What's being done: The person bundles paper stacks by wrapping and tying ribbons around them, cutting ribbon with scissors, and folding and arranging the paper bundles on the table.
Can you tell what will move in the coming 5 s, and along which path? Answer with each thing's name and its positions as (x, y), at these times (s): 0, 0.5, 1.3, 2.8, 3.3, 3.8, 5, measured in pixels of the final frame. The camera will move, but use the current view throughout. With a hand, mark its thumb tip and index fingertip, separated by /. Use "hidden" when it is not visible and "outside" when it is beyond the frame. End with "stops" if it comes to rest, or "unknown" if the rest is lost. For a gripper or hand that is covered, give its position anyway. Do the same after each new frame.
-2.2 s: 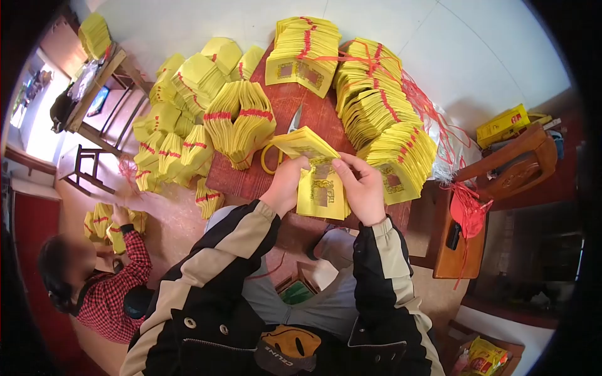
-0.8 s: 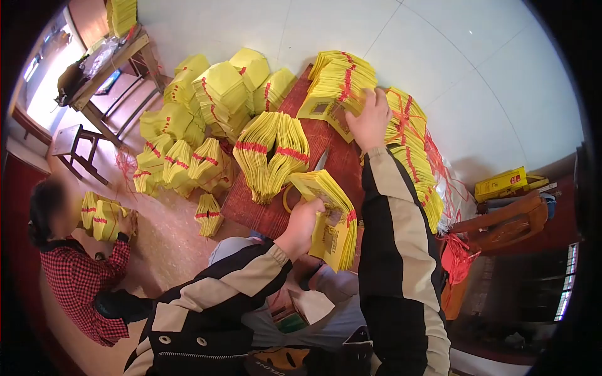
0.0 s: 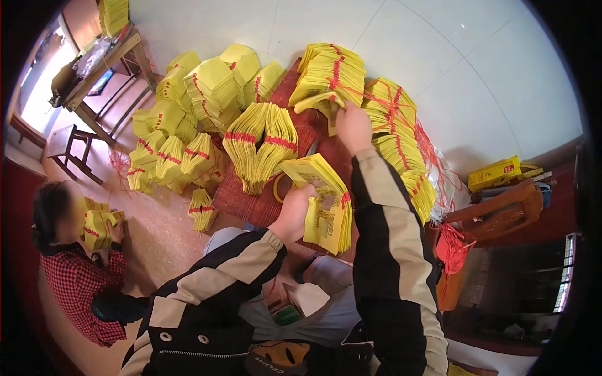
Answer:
thick stack of folded yellow joss paper: (327, 197) (328, 193) (337, 197) (348, 186) (334, 176) (340, 173) (341, 182)
thin red-banded yellow paper packet: (325, 103) (378, 195) (342, 193) (345, 202) hidden hidden hidden
left hand: (315, 191)/(324, 183) (321, 187)/(323, 185) (317, 177)/(334, 172) (333, 183)/(343, 178) (327, 173)/(340, 173) (333, 180)/(344, 174) (334, 186)/(346, 181)
right hand: (340, 109)/(343, 112) (395, 197)/(384, 193) (364, 196)/(359, 206) (363, 197)/(364, 185) (408, 227)/(419, 215) (382, 237)/(404, 216) (383, 232)/(401, 220)

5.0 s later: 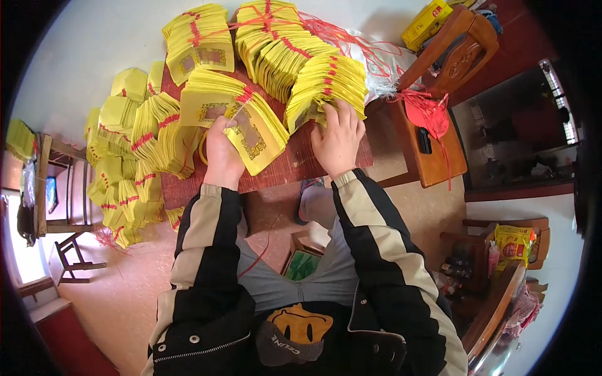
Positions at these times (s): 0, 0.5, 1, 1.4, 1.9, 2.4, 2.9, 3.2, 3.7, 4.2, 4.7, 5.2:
thick stack of folded yellow joss paper: (237, 111) (239, 113) (238, 113) (240, 111) (235, 110) (233, 111) (236, 102) (240, 100) (222, 78) (209, 109) (208, 113) (227, 109)
small batch of yellow paper packets: (322, 105) (322, 105) (313, 121) (331, 137) (335, 111) (320, 106) (308, 135) (317, 128) (253, 117) (259, 96) (254, 101) (231, 103)
left hand: (232, 119)/(243, 108) (233, 120)/(244, 110) (232, 119)/(243, 110) (228, 120)/(240, 107) (226, 121)/(238, 108) (227, 120)/(236, 107) (226, 113)/(234, 100) (228, 112)/(231, 100) (223, 124)/(230, 112) (237, 123)/(241, 114) (226, 125)/(250, 117) (216, 115)/(222, 101)
right hand: (319, 128)/(328, 106) (322, 125)/(328, 112) (322, 127)/(317, 111) (348, 121)/(346, 115) (353, 116)/(340, 100) (353, 113)/(335, 101) (325, 134)/(311, 122) (325, 127)/(312, 112) (280, 140)/(265, 141) (270, 126)/(262, 119) (257, 129)/(250, 133) (277, 122)/(268, 139)

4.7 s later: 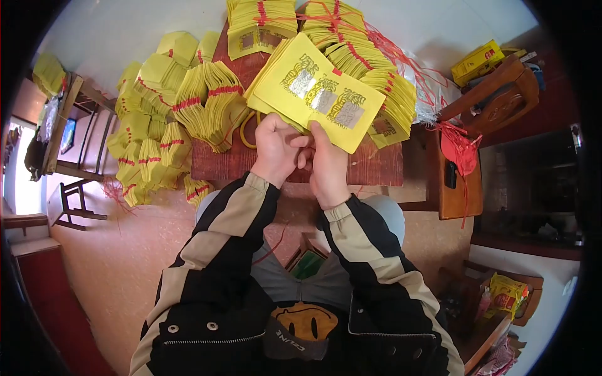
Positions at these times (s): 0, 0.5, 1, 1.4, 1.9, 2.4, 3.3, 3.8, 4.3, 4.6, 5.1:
thick stack of folded yellow joss paper: (268, 94) (290, 96) (304, 98) (300, 98) (302, 101) (314, 96) (349, 123) (340, 136) (355, 149) (362, 156) (332, 129)
small batch of yellow paper packets: (320, 96) (297, 91) hidden hidden hidden hidden hidden hidden hidden hidden hidden
left hand: (284, 112)/(308, 111) (277, 99)/(284, 87) (290, 107)/(296, 91) (285, 101)/(299, 89) (291, 106)/(303, 88) (304, 108)/(311, 88) (306, 118)/(324, 102) (325, 148)/(329, 101) (306, 146)/(334, 125) (314, 159)/(329, 149) (311, 131)/(318, 108)
right hand: (315, 124)/(305, 126) (337, 122)/(324, 136) (336, 123)/(354, 106) (309, 152)/(331, 114) (327, 148)/(353, 114) (347, 143)/(350, 111) (359, 133)/(348, 117) (353, 137)/(345, 123) (382, 127)/(355, 113) (382, 126)/(346, 117) (344, 135)/(337, 117)

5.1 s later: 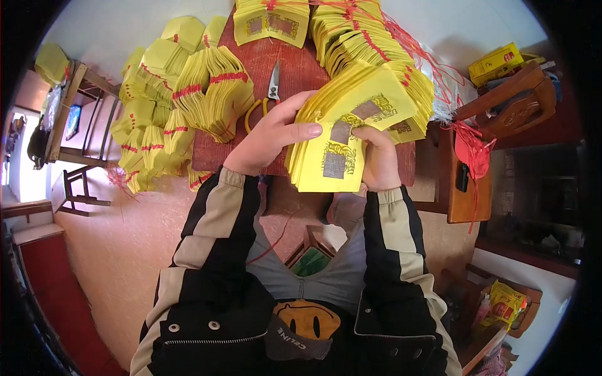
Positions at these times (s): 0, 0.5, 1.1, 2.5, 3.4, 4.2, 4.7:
thick stack of folded yellow joss paper: (343, 124) (332, 127) (322, 135) (309, 115) (271, 120) (278, 99) (276, 89)
thin red-banded yellow paper packet: (271, 24) (271, 24) (271, 24) (271, 24) (271, 24) (271, 24) (261, 34)
left hand: (320, 126)/(329, 100) (310, 124)/(319, 109) (303, 126)/(309, 113) (300, 116)/(318, 104) (269, 97)/(298, 103) (264, 91)/(286, 87) (265, 101)/(282, 81)
right hand: (356, 131)/(349, 110) (346, 131)/(349, 114) (343, 139)/(341, 121) (356, 127)/(341, 104) (356, 58)/(324, 59) (280, 27)/(273, 6) (272, 29)/(274, 23)

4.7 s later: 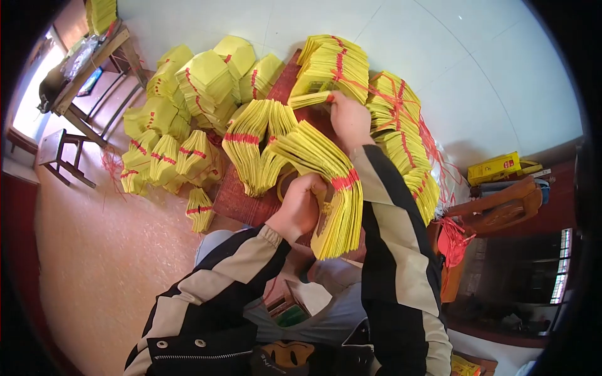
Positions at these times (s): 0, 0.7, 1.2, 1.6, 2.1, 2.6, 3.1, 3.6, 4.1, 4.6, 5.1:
thick stack of folded yellow joss paper: (332, 179) (335, 169) (357, 180) (373, 194) (370, 192) (373, 207) (371, 207) (365, 207) (353, 199) (353, 201) (363, 216)
thin red-banded yellow paper packet: (315, 100) (347, 197) (348, 194) (362, 206) (348, 209) hidden hidden hidden hidden hidden hidden
left hand: (320, 186)/(338, 172) (332, 170)/(346, 163) (337, 168)/(358, 166) (368, 206)/(372, 181) (358, 199)/(366, 184) (358, 191)/(368, 180) (360, 197)/(365, 183) (356, 184)/(367, 189) (353, 190)/(364, 191) stops
right hand: (332, 105)/(335, 99) (388, 207)/(387, 216) (394, 201)/(405, 193) (397, 205)/(393, 207) (383, 228)/(405, 185) (380, 233)/(399, 194) (384, 229)/(397, 200) (395, 225)/(396, 202) (423, 219)/(423, 214) (419, 213)/(421, 210) (392, 234)/(399, 219)

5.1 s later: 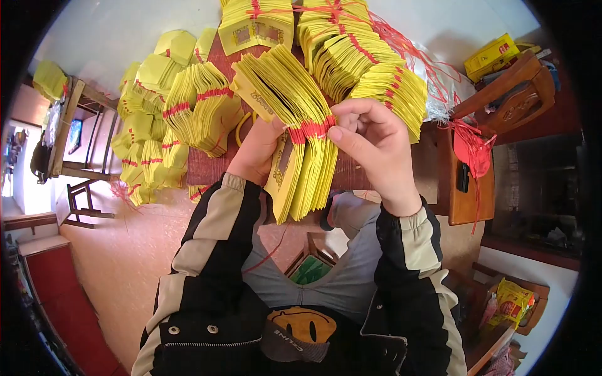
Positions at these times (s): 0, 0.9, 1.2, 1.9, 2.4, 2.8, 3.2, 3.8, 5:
thick stack of folded yellow joss paper: (299, 128) (293, 133) (288, 135) (295, 133) (299, 131) (302, 130) (255, 105) (268, 99) (298, 129)
thin yellow paper packet with silver squares: (382, 125) (382, 125) (382, 125) (382, 125) (382, 125) (382, 125) (382, 125) (382, 125) (315, 124)
left hand: (285, 103)/(303, 105) (283, 104)/(309, 108) (270, 101)/(303, 105) (284, 103)/(306, 111) (286, 99)/(306, 101) (284, 102)/(308, 98) (244, 108)/(273, 98) (250, 106)/(283, 107) (283, 98)/(302, 96)
right hand: (329, 134)/(332, 111) (336, 135)/(336, 111) (340, 132)/(338, 111) (318, 144)/(329, 106) (312, 150)/(329, 107) (312, 151)/(332, 107) (422, 92)/(416, 93) (380, 145)/(393, 115) (331, 120)/(340, 107)

